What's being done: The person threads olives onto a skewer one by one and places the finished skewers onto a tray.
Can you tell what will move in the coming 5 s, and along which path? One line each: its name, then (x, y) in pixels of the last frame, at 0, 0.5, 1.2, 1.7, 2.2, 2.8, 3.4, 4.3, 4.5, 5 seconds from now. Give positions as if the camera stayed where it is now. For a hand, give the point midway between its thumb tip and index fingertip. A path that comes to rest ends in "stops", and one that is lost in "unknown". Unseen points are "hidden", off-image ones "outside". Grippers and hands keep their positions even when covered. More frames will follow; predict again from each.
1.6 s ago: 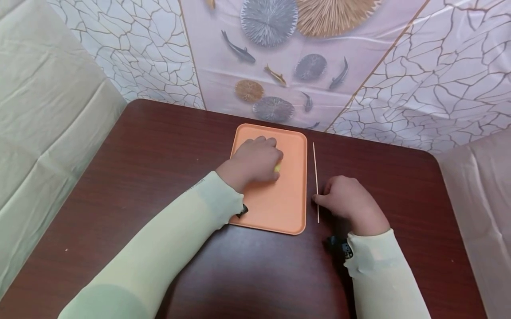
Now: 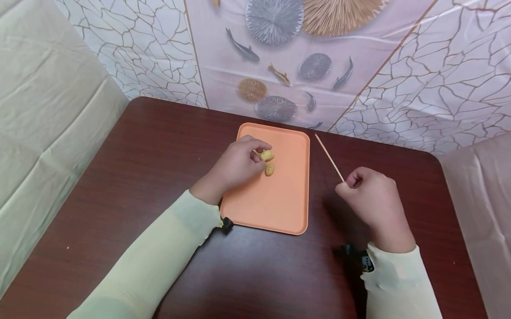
thin wooden skewer: (335, 168) (300, 163) (282, 169) (282, 170) (282, 172) (286, 171) (283, 167) (284, 168) (285, 166) (293, 165)
green olive: (267, 155) (256, 142) (251, 138) (252, 140) (256, 145) (283, 168) (295, 181) (298, 184) (299, 183) (306, 180)
left hand: (272, 156) (263, 141) (258, 138) (259, 141) (263, 147) (289, 168) (303, 182) (306, 185) (305, 183) (284, 168)
right hand: (350, 187) (322, 186) (306, 190) (305, 191) (304, 192) (304, 190) (305, 190) (306, 190) (308, 189) (314, 187)

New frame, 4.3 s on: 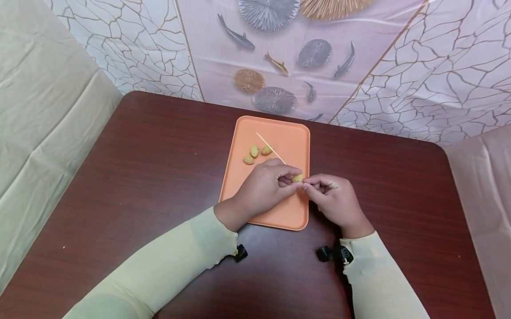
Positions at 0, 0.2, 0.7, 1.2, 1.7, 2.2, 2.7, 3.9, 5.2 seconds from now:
green olive: (268, 164) (268, 164) (268, 164) (268, 164) (268, 164) (269, 155) (259, 141) (253, 136) (259, 143)
left hand: (306, 180) (305, 178) (283, 162) (276, 162) (274, 163) (276, 157) (269, 143) (261, 136) (268, 145)

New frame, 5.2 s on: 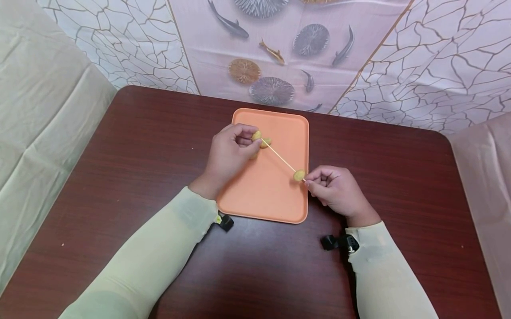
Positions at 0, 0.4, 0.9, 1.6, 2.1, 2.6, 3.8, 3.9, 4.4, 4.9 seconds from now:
green olive: (256, 136) (260, 139) (266, 144) (276, 153) (280, 158) (283, 161) (287, 165) (288, 164) (291, 161) (292, 160)
left hand: (265, 137) (269, 139) (273, 145) (283, 156) (287, 160) (291, 163) (295, 167) (295, 166) (267, 156) (255, 158)

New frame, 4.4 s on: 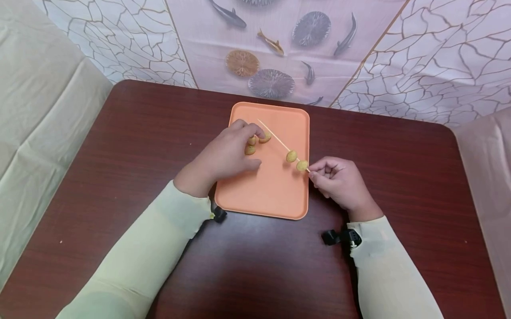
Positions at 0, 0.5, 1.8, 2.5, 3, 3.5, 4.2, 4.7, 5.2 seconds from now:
green olive: (250, 150) (250, 150) (247, 124) (245, 120) (245, 121) (246, 124) (255, 132) (263, 140) (269, 145)
left hand: (267, 151) (255, 153) (252, 122) (252, 120) (254, 123) (253, 127) (262, 136) (271, 142) (277, 148)

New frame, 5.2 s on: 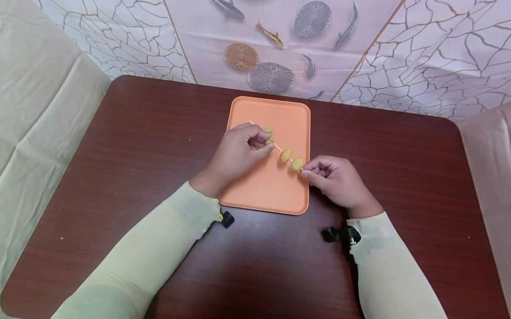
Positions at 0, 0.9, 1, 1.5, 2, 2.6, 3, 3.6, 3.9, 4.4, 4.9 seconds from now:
green olive: (269, 140) (274, 146) stops
green olive: (250, 137) (250, 137) (250, 137) (250, 137) (250, 137) (250, 137) (250, 136) (247, 123) stops
left hand: (277, 144) (282, 150) (282, 150) (282, 148) (271, 144) (257, 137) (255, 137) (255, 124) stops

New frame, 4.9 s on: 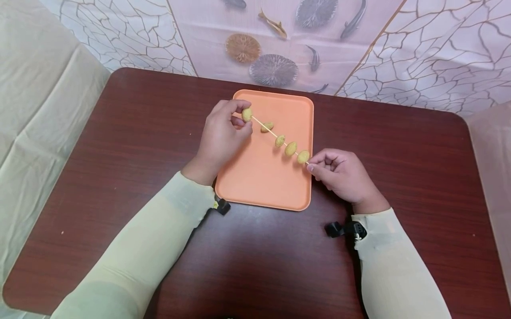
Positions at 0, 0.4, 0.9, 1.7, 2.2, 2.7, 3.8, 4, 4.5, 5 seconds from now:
thin wooden skewer: (284, 144) (284, 144) (284, 145) (283, 145) (283, 145) (283, 146) (283, 146) (283, 145) (289, 140) (306, 127)
green olive: (303, 157) (303, 157) (303, 158) (302, 159) (302, 158) (301, 159) (300, 159) (301, 159) (307, 154) (319, 144)
green olive: (291, 149) (291, 149) (290, 149) (290, 150) (289, 150) (289, 150) (288, 150) (288, 150) (293, 146) (312, 131)
green olive: (280, 141) (280, 141) (279, 141) (279, 142) (278, 142) (278, 142) (278, 142) (277, 142) (284, 137) (305, 119)
green olive: (247, 114) (247, 114) (250, 118) (255, 121) (261, 127) (265, 131) (269, 135) (270, 135) (275, 131) (300, 110)
left hand: (255, 116) (255, 115) (259, 118) (263, 122) (269, 127) (273, 132) (277, 137) (277, 137) (276, 128) (273, 129)
right hand: (312, 167) (312, 167) (311, 168) (311, 168) (310, 168) (310, 168) (309, 169) (309, 169) (316, 162) (324, 155)

